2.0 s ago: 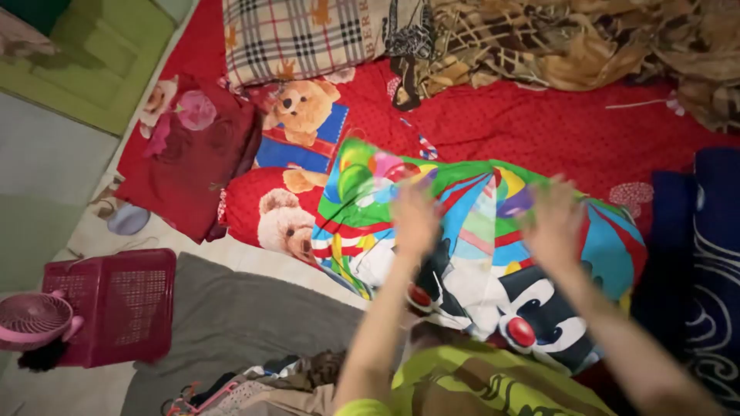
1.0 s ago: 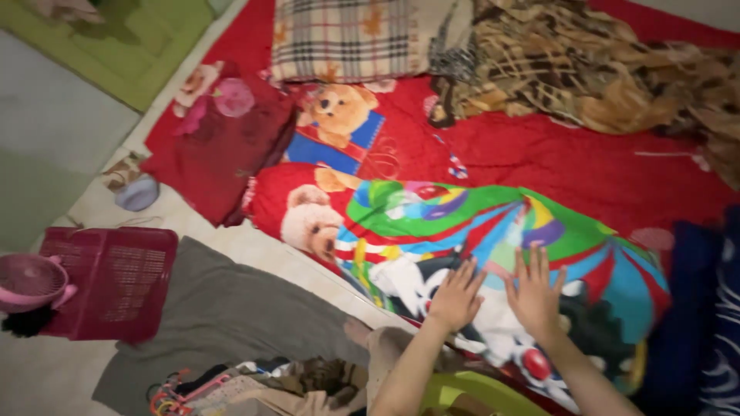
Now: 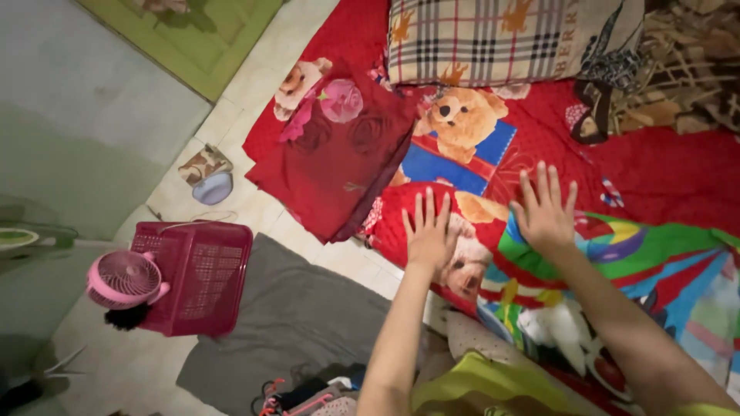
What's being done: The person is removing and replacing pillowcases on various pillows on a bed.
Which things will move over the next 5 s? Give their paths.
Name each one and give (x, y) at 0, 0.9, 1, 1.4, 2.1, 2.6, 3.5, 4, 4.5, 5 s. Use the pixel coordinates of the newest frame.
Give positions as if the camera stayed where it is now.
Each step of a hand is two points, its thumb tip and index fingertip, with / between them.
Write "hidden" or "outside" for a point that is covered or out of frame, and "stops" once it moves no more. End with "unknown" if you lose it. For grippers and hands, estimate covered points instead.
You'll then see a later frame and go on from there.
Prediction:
beige plaid pillowcase: (509, 39) (509, 39) (509, 39) (509, 39) (507, 45) (579, 161) (594, 271) (648, 271) (673, 272) (687, 259)
left hand: (456, 226)/(444, 192) (455, 95)/(451, 63) (453, 91)/(450, 60) (435, 79)/(456, 53) (449, 67)/(454, 54) (549, 64)/(533, 56) (489, 324)/(488, 307) (538, 332)/(546, 310) (493, 313)/(472, 284) (549, 269)/(563, 225)
right hand: (513, 200)/(524, 170) (479, 84)/(499, 48) (479, 91)/(495, 50) (477, 97)/(490, 51) (519, 80)/(517, 70) (677, 82)/(663, 62) (561, 358)/(560, 342) (641, 372)/(644, 355) (726, 346)/(734, 332) outside

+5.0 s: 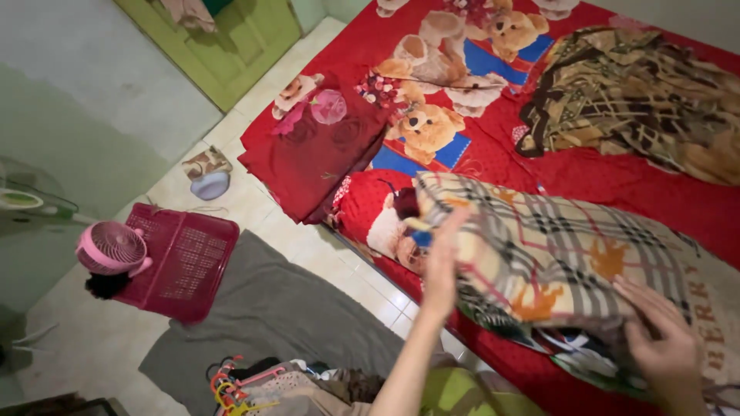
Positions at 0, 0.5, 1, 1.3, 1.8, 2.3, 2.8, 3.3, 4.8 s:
beige plaid pillowcase: (584, 266) (606, 273) (602, 273) (595, 276) (596, 272) (598, 267) (599, 273) (621, 270) (592, 267)
left hand: (446, 243)/(462, 214) (476, 237)/(477, 210) (461, 271)/(442, 255) (442, 252)/(434, 273) (439, 260)/(421, 240) (443, 255)/(430, 258) (427, 269)/(427, 275) (492, 248)/(468, 214) (488, 285)/(464, 264)
right hand: (630, 312)/(622, 286) (519, 272)/(524, 245) (509, 285)/(499, 268) (503, 298)/(493, 282) (502, 302)/(493, 286) (499, 303)/(495, 291) (501, 312)/(499, 297) (498, 331)/(498, 287) (522, 251)/(531, 261)

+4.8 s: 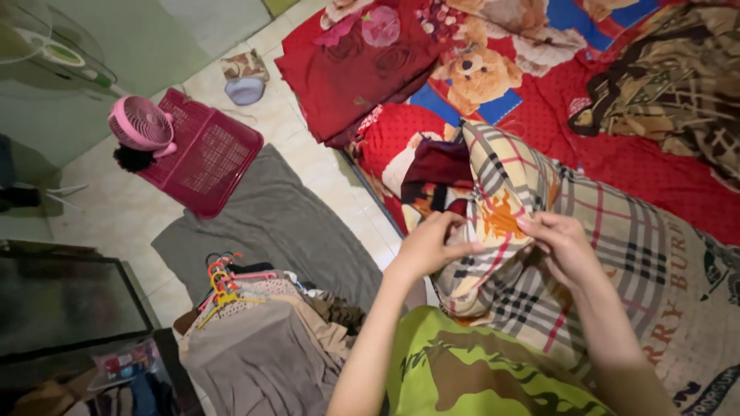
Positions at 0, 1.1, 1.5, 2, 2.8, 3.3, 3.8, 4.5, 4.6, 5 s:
beige plaid pillowcase: (590, 260) (587, 249) (588, 244) (614, 254) (615, 284) (628, 300) (634, 309) (630, 299) stops
beige inner pillow: hidden hidden (444, 238) (482, 262) (483, 257) (480, 283) (473, 269) (444, 271) (446, 272) (440, 275)
left hand: (476, 246)/(460, 220) (466, 251)/(470, 221) (443, 235)/(439, 216) (484, 256)/(482, 236) (466, 271)/(451, 231) (509, 245)/(484, 248) (452, 234)/(444, 220) (530, 225)/(537, 201) (540, 235)/(549, 202) (540, 231)/(545, 164)
right hand: (524, 224)/(530, 236) (492, 270)/(479, 256) (505, 282)/(507, 282) (496, 205)/(525, 205) (532, 227)/(540, 229) (571, 239)/(586, 237) (588, 280)/(608, 268) (566, 219)/(589, 210) (552, 195)/(583, 183) (541, 223)/(575, 218)

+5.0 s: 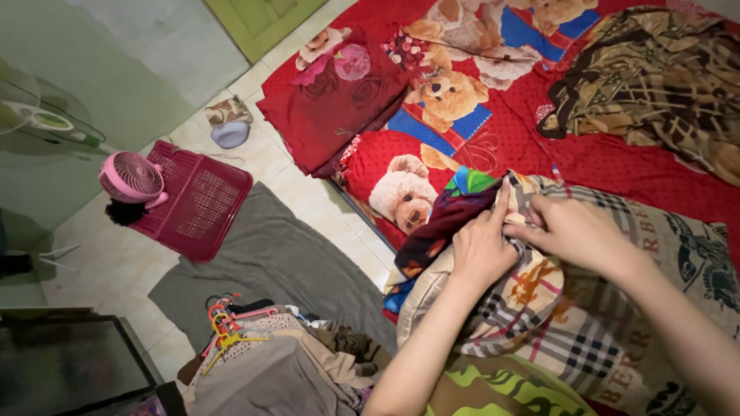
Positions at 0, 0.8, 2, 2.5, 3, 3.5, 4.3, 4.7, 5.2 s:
beige plaid pillowcase: (601, 295) (598, 296) (588, 269) (642, 273) (661, 278) (655, 278) (660, 291) (632, 279) (639, 273)
beige inner pillow: (428, 295) (485, 248) (429, 222) (475, 158) (495, 151) (483, 158) (489, 160) (474, 167) (459, 183)
left hand: (513, 239)/(505, 178) (479, 244)/(467, 203) (430, 260)/(414, 250) (464, 154)/(460, 140) (494, 136)/(489, 123) (480, 144)/(475, 128) (483, 140)/(482, 128) (461, 144)/(458, 133) (410, 155)/(413, 164)
right hand: (512, 231)/(542, 222) (567, 173)/(579, 183) (463, 313)/(472, 286) (533, 286)/(551, 291) (573, 308)/(574, 307) (505, 235)/(544, 214) (515, 236)/(528, 190) (497, 260)/(504, 255) (551, 306)/(549, 289)

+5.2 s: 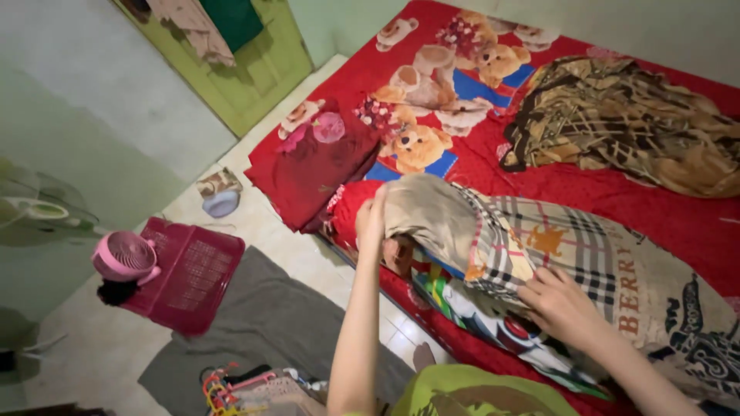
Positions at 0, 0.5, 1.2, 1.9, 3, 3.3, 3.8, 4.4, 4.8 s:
beige plaid pillowcase: (595, 272) (596, 264) (547, 232) (558, 241) (587, 226) (561, 226) (534, 183) (518, 197) (517, 197)
beige inner pillow: (430, 214) (414, 199) (373, 167) (352, 200) (403, 230) (383, 241) (390, 205) (402, 203) (404, 201)
left hand: (382, 193)/(386, 201) (434, 232)/(463, 209) (448, 203)/(438, 175) (404, 225)/(407, 195) (425, 241)/(403, 205) (405, 236)/(384, 203) (399, 277)/(384, 246) (412, 255)/(427, 223) (408, 241)/(422, 215)
right hand: (528, 316)/(523, 299) (522, 291)/(524, 275) (601, 207)/(614, 193) (444, 243)/(415, 224) (529, 313)/(508, 291) (504, 310)/(464, 301) (451, 285)/(432, 264) (465, 277)/(451, 258) (456, 266)/(456, 253)

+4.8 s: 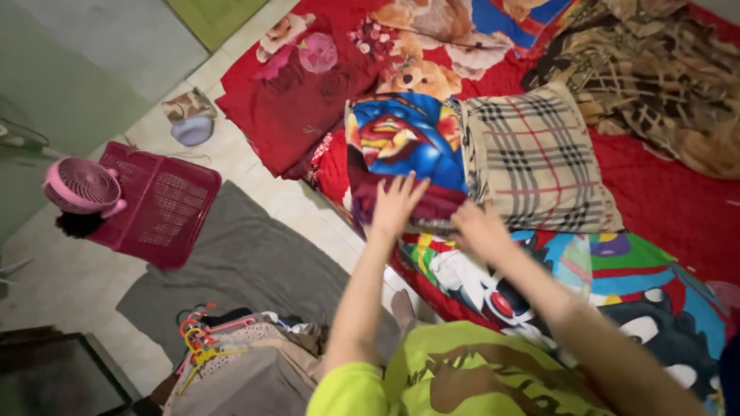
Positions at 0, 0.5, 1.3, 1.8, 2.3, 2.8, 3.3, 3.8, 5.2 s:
beige plaid pillowcase: (534, 164) (573, 243) (595, 229) (598, 224) (596, 218) (593, 218) (573, 235) (652, 170) (590, 270)
beige inner pillow: (407, 159) (435, 154) (409, 188) (405, 173) (399, 169) (394, 174) (386, 194) (450, 186) (417, 242)
left hand: (408, 203)/(426, 177) (361, 130)/(396, 103) (467, 198)/(497, 164) (468, 183)/(498, 144) (476, 159)/(501, 143) (463, 181)/(487, 153) (456, 197)/(470, 182) (464, 175)/(463, 154) (449, 313)/(448, 281)
right hand: (458, 235)/(460, 221) (608, 193)/(619, 195) (533, 242)/(541, 239) (521, 234)/(514, 214) (520, 231)/(518, 220) (480, 227)/(474, 196) (467, 249)/(461, 238) (631, 260)/(637, 237) (465, 333)/(459, 310)

